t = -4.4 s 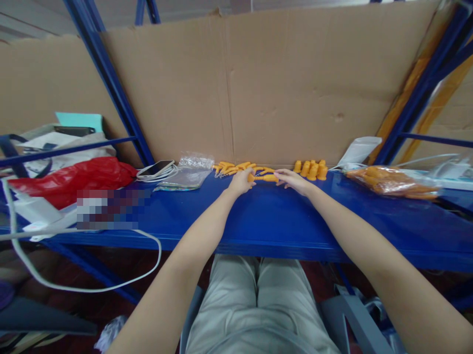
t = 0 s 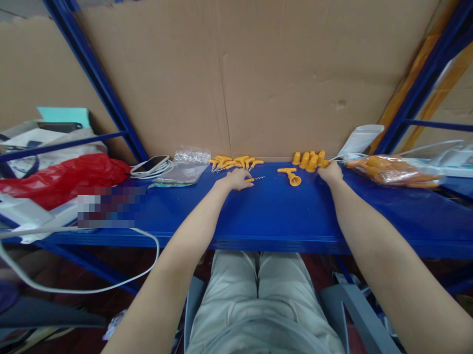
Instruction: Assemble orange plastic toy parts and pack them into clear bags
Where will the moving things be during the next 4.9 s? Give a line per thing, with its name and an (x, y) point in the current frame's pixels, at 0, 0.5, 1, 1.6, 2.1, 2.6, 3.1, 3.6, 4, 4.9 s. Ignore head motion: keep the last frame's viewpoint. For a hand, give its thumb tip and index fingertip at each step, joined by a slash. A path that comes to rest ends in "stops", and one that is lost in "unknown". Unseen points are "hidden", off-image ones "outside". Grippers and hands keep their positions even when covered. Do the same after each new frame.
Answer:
orange bell-shaped plastic cap: (324, 164) (329, 150) (278, 161) (272, 164) (270, 169) (271, 170) (266, 173) (264, 171) (264, 169) (270, 172)
left hand: (252, 185)/(251, 179) (250, 182)/(246, 181) (252, 180)/(247, 177) (249, 178)/(247, 174) (247, 177)/(243, 173) (249, 178)/(245, 174) (250, 177)/(249, 171) (245, 177)/(245, 170) (247, 177)/(246, 172) (250, 178)/(251, 172)
right hand: (318, 170)/(324, 164) (323, 155)/(325, 148) (279, 163)/(276, 158) (277, 164)/(269, 159) (275, 170)/(267, 164) (275, 172)/(268, 165) (265, 174)/(258, 166) (267, 172)/(264, 159) (266, 168)/(265, 166) (272, 176)/(272, 169)

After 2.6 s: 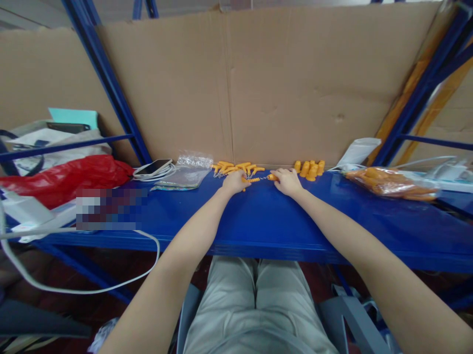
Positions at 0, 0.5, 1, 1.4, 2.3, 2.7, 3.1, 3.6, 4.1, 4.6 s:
right hand: (276, 180)/(270, 172) (266, 181)/(260, 173) (268, 180)/(265, 167) (267, 175)/(267, 173) (273, 183)/(274, 176) (271, 183)/(273, 178) (275, 183)/(271, 175) (270, 179)/(273, 177) (264, 177)/(272, 178) (264, 176)/(275, 181)

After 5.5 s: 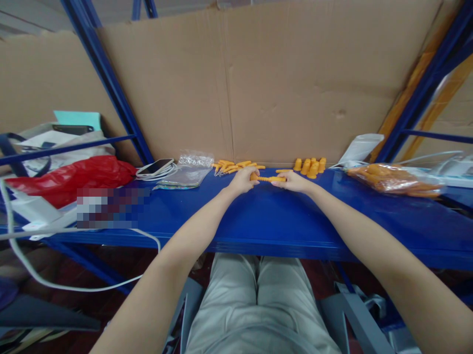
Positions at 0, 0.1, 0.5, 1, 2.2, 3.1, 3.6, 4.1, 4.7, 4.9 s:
orange T-handle with metal spiral: (259, 179) (259, 178) (256, 175) (256, 176) (256, 174) (260, 180) (270, 184) (273, 177) (276, 175) (276, 175)
left hand: (256, 183)/(258, 177) (257, 183)/(258, 177) (255, 180)/(254, 174) (254, 180)/(254, 174) (254, 179)/(254, 173) (253, 182)/(260, 178) (272, 186)/(276, 182) (280, 188)/(282, 182) (283, 186)/(281, 176) (278, 178)/(275, 173)
right hand: (269, 182)/(275, 185) (269, 182)/(273, 180) (274, 180)/(274, 168) (271, 173)/(277, 180) (272, 171)/(274, 175) (284, 184)/(280, 177) (284, 185)/(279, 177) (286, 182)/(279, 176) (288, 180)/(283, 175) (288, 182)/(284, 176)

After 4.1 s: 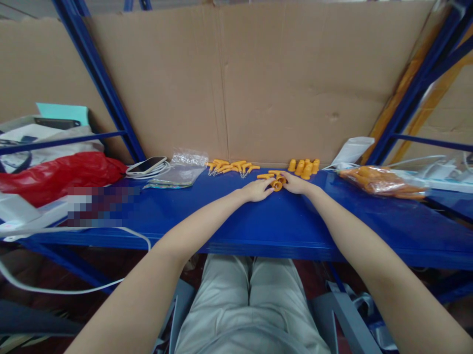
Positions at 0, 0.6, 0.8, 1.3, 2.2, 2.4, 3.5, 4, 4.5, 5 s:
orange T-handle with metal spiral: (251, 168) (251, 168) (251, 168) (251, 168) (259, 172) (259, 172) (253, 180) (249, 183) stops
left hand: (274, 189)/(276, 182) (277, 187)/(275, 176) (272, 179)/(270, 173) (250, 176)/(251, 172) (247, 176)/(250, 173) (243, 175)/(242, 172) (249, 181)/(251, 181) (246, 183)/(247, 187) stops
right hand: (280, 183)/(273, 176) (282, 181)/(277, 175) (282, 183)/(278, 177) (281, 182)/(278, 178) (281, 182)/(277, 179) (281, 182)/(277, 178) (282, 182)/(276, 179) (282, 182)/(277, 179) (281, 182)/(277, 179) (288, 176)/(283, 169)

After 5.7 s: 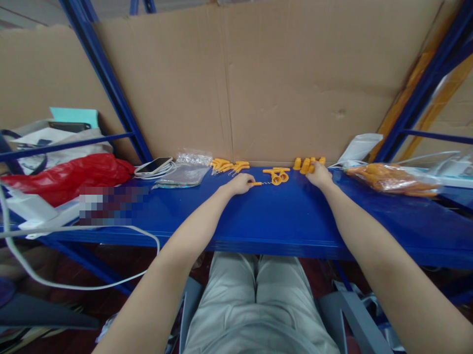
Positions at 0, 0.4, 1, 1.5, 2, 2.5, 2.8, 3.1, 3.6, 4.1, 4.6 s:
orange bell-shaped plastic cap: (311, 169) (310, 170) (307, 173) (303, 173) (300, 175) (290, 171) (283, 172) (282, 173) (272, 175) stops
left hand: (252, 184)/(255, 185) (254, 185)/(258, 186) (258, 184)/(261, 184) (258, 183)/(260, 184) (247, 186)/(249, 184) (249, 182)/(249, 177) (250, 182)/(250, 176) stops
right hand: (306, 172)/(308, 162) (305, 173)/(308, 163) (304, 172)/(307, 164) (298, 178)/(300, 177) (294, 179)/(297, 176) (292, 174)/(287, 165) (285, 175)/(280, 168) (283, 176)/(278, 169) (274, 178)/(269, 168) stops

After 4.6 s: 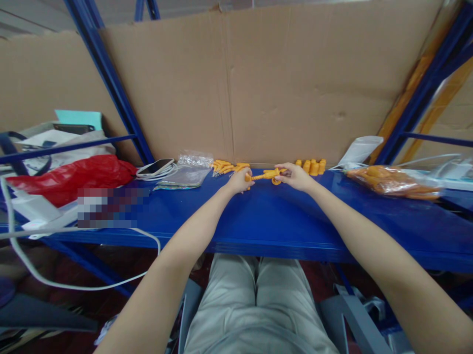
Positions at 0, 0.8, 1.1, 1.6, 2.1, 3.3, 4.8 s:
right hand: (274, 177)/(271, 167) (272, 171)/(273, 174) (273, 172)/(274, 174) (273, 172)/(277, 178) (274, 174)/(275, 173) (273, 178)/(275, 171) (271, 174)/(272, 171)

